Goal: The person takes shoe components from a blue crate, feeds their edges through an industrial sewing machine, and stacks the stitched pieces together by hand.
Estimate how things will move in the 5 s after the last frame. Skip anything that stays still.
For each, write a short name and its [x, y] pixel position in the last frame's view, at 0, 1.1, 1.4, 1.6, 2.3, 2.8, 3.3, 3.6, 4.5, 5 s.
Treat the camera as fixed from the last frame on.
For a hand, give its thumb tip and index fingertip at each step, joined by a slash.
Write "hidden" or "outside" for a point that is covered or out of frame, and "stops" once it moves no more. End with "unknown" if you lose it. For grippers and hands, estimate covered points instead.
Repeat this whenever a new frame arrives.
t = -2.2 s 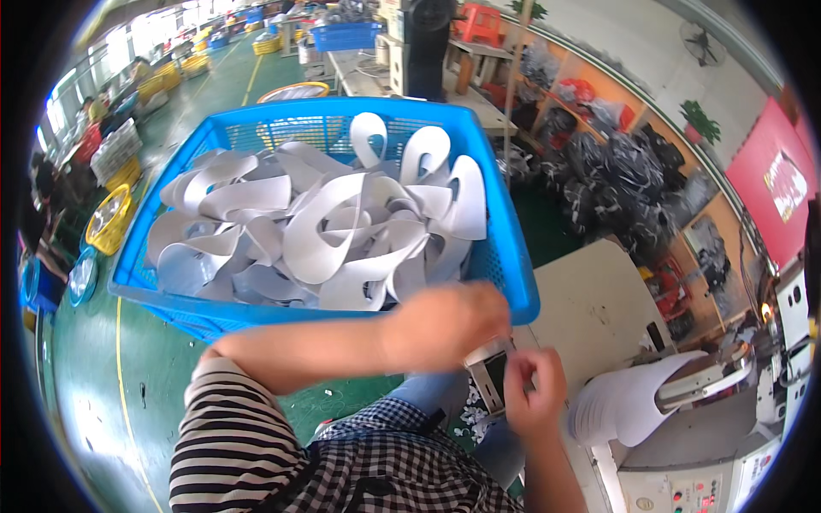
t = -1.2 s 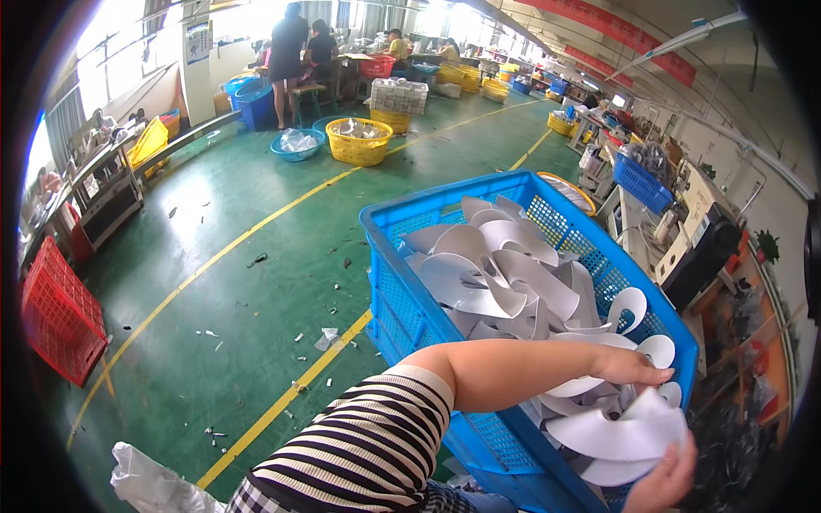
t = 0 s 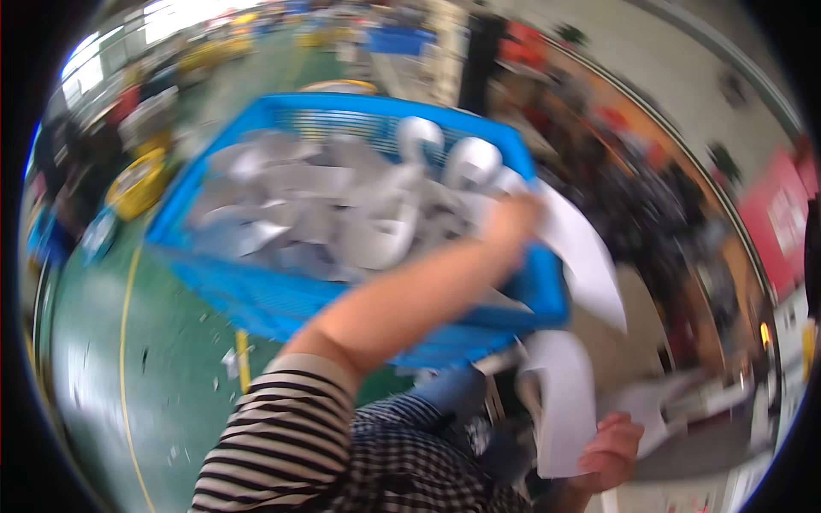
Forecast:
white shoe upper: [564, 404] [703, 417] [711, 406] [706, 405] [693, 414] [683, 417] [658, 425] [630, 427] [668, 431] [668, 431]
white shoe upper: [577, 250] [660, 383] [669, 381] [661, 374] [640, 384] [630, 391] [597, 403] [575, 407] [692, 422] [706, 403]
left hand: [539, 210]/[540, 218] [735, 387]/[731, 380] [742, 372]/[739, 367] [742, 365]/[733, 363] [724, 360]/[708, 376] [721, 366]/[708, 388] [691, 371]/[676, 386] [670, 376]/[653, 391] [738, 389]/[722, 396] [740, 363]/[739, 360]
right hand: [595, 464]/[597, 452] [733, 428]/[732, 420] [742, 411]/[739, 407] [743, 407]/[739, 396] [720, 425]/[717, 421] [721, 422]/[711, 413] [703, 424]/[689, 418] [680, 431]/[670, 434] [726, 445]/[723, 429] [743, 409]/[740, 402]

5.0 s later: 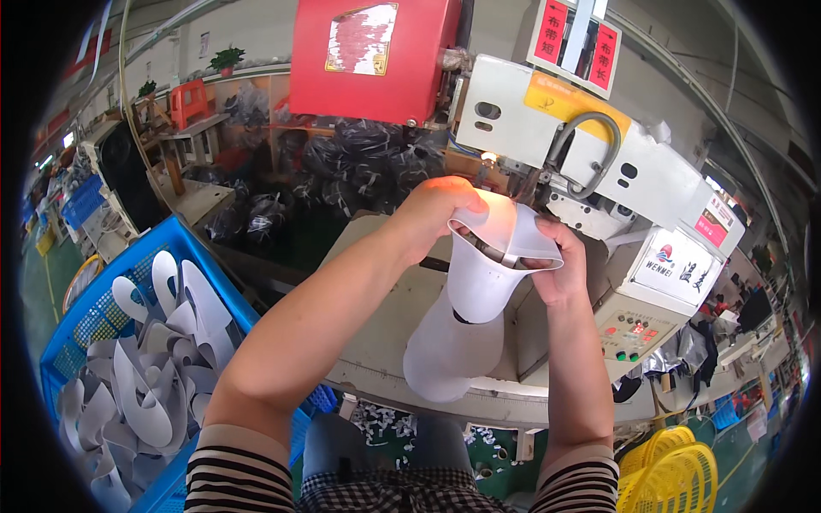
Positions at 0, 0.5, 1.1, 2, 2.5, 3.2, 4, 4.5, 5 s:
white shoe upper: [485, 272] [489, 288] [486, 294] [472, 324] [443, 332] stops
white shoe upper: hidden hidden hidden hidden [140, 407] [159, 426] [232, 240] [371, 396] [308, 384]
left hand: [482, 204]/[478, 202] [470, 208]/[475, 229] [472, 216]/[484, 234] [457, 247]/[453, 268] [355, 370]/[344, 339] [147, 362]/[147, 356] [150, 328]/[149, 326] [166, 366]/[163, 358] unknown
right hand: [547, 224]/[538, 222] [543, 254]/[531, 256] [538, 260]/[528, 260] [524, 280]/[508, 288] [513, 346]/[523, 337] [207, 390]/[204, 373] [372, 343]/[380, 302] [436, 409]/[433, 377] [387, 372]/[387, 337]

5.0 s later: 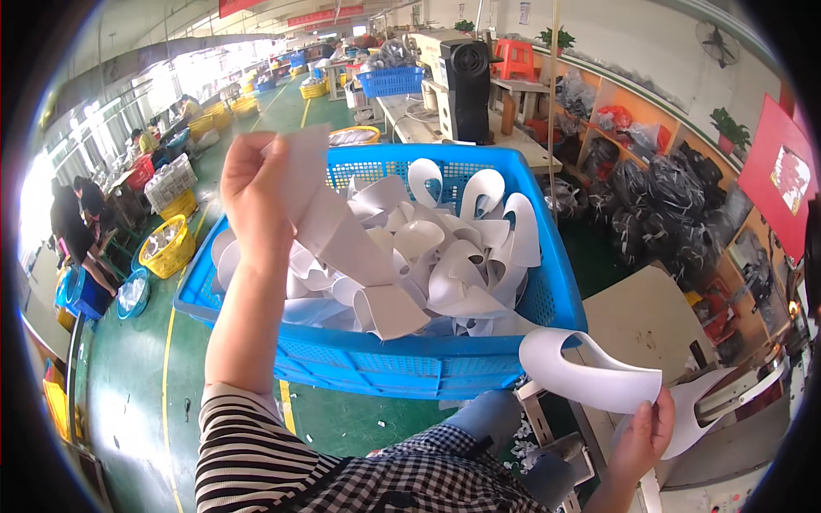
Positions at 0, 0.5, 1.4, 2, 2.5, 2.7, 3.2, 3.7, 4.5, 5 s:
white shoe upper: [588, 374] [517, 409] [525, 426] [596, 451] [675, 482] [706, 467] [758, 385] [753, 381] [730, 399] [720, 408]
white shoe upper: [321, 205] [458, 282] [525, 320] [625, 376] [594, 465] [625, 453] [713, 369] [712, 366] [686, 378] [678, 395]
left hand: [277, 140]/[281, 138] [517, 207]/[510, 208] [454, 342]/[446, 318] [630, 406]/[662, 331] [676, 466]/[658, 468] [694, 452]/[683, 438] [765, 334]/[760, 331] [763, 319]/[759, 326] [740, 333]/[738, 349] [740, 344]/[734, 362]
right hand: [642, 408]/[660, 383] [491, 288]/[487, 271] [566, 349]/[571, 351] [641, 388]/[633, 369] [732, 448]/[726, 427] [749, 459]/[741, 411] [766, 409]/[764, 410] [776, 387]/[775, 386] [759, 402]/[755, 399] [756, 401]/[751, 394]

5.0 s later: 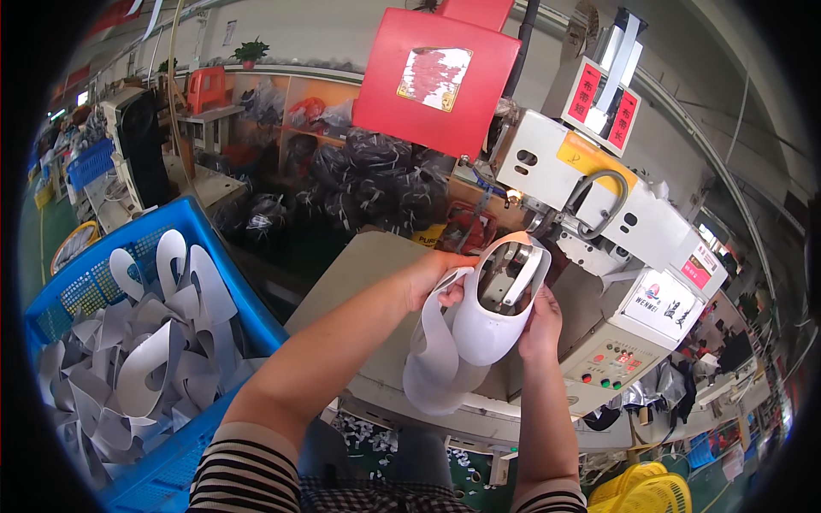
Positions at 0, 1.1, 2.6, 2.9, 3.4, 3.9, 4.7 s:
white shoe upper: [490, 321] [465, 353] [455, 368] [455, 368] [455, 368] [455, 368] hidden
white shoe upper: [436, 336] [423, 371] [495, 296] [490, 311] [491, 314] [483, 329] [485, 354]
left hand: [474, 257]/[478, 275] [452, 295]/[458, 308] [500, 227]/[502, 232] [491, 232]/[497, 248] [488, 233]/[490, 253] [481, 242]/[491, 260] [469, 294]/[455, 283]
right hand: [539, 283]/[527, 282] [513, 306]/[507, 314] [550, 261]/[542, 255] [542, 269]/[532, 268] [539, 284]/[533, 286] [534, 284]/[521, 284] [520, 327]/[523, 323]

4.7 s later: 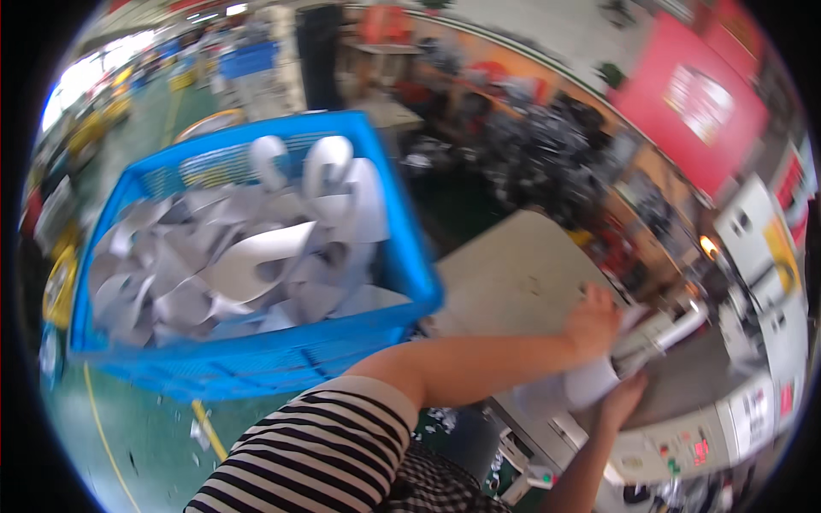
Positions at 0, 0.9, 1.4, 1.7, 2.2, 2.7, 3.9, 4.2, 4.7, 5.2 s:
white shoe upper: [590, 374] [575, 356] stops
white shoe upper: hidden [339, 302] [261, 348] [275, 372] [263, 381] [331, 328] [580, 398] [637, 351] [648, 324] [626, 337]
left hand: [606, 311]/[598, 294] [339, 285]/[345, 269] [239, 269]/[244, 275] [258, 283]/[241, 281] [256, 301]/[244, 301] [254, 287]/[239, 293] [565, 423]/[567, 378] [662, 302]/[649, 301] [663, 259]/[658, 263] [652, 260]/[652, 276]
right hand: [629, 362]/[632, 359] [392, 291]/[387, 245] [323, 357]/[309, 356] [353, 407]/[349, 405] [378, 422]/[354, 420] [252, 344]/[236, 317] [615, 417]/[565, 393] [683, 357]/[668, 351] [690, 311]/[687, 306] [672, 325]/[666, 327]

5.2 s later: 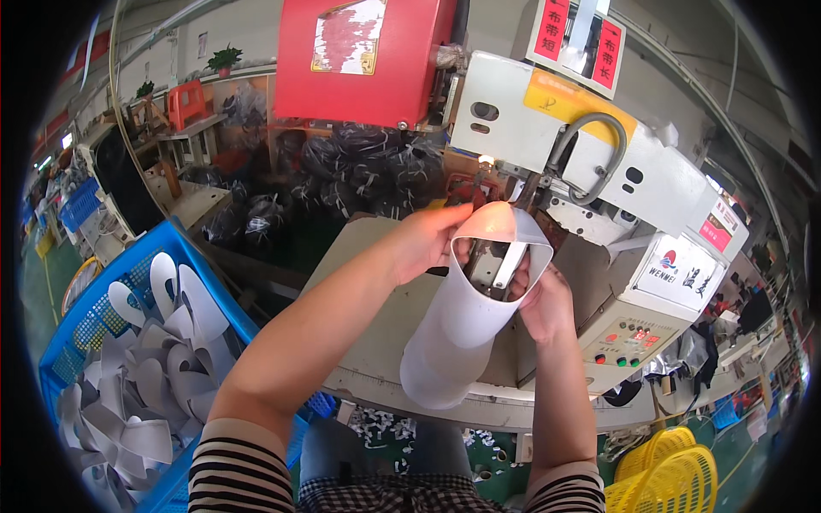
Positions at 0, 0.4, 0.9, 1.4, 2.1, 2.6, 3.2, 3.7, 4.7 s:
white shoe upper: [480, 298] [483, 297] [473, 317] [473, 334] [451, 339] [451, 339] [451, 339] [451, 339] hidden
white shoe upper: [201, 304] [201, 304] [201, 304] [201, 304] [201, 304] [201, 304] [204, 317] [192, 313] [430, 413]
left hand: [470, 208]/[480, 223] [466, 210]/[474, 230] [463, 221]/[476, 237] [447, 245]/[446, 262] [354, 430]/[339, 427] [212, 353]/[209, 341] [217, 343]/[202, 327] [133, 276]/[133, 279] [428, 303]/[439, 324]
right hand: [536, 254]/[529, 260] [536, 258]/[528, 266] [533, 257]/[520, 259] [523, 272]/[507, 279] [478, 379]/[487, 371] [336, 425]/[335, 427] [330, 429]/[327, 428] [339, 414]/[339, 414] [424, 376]/[432, 349]

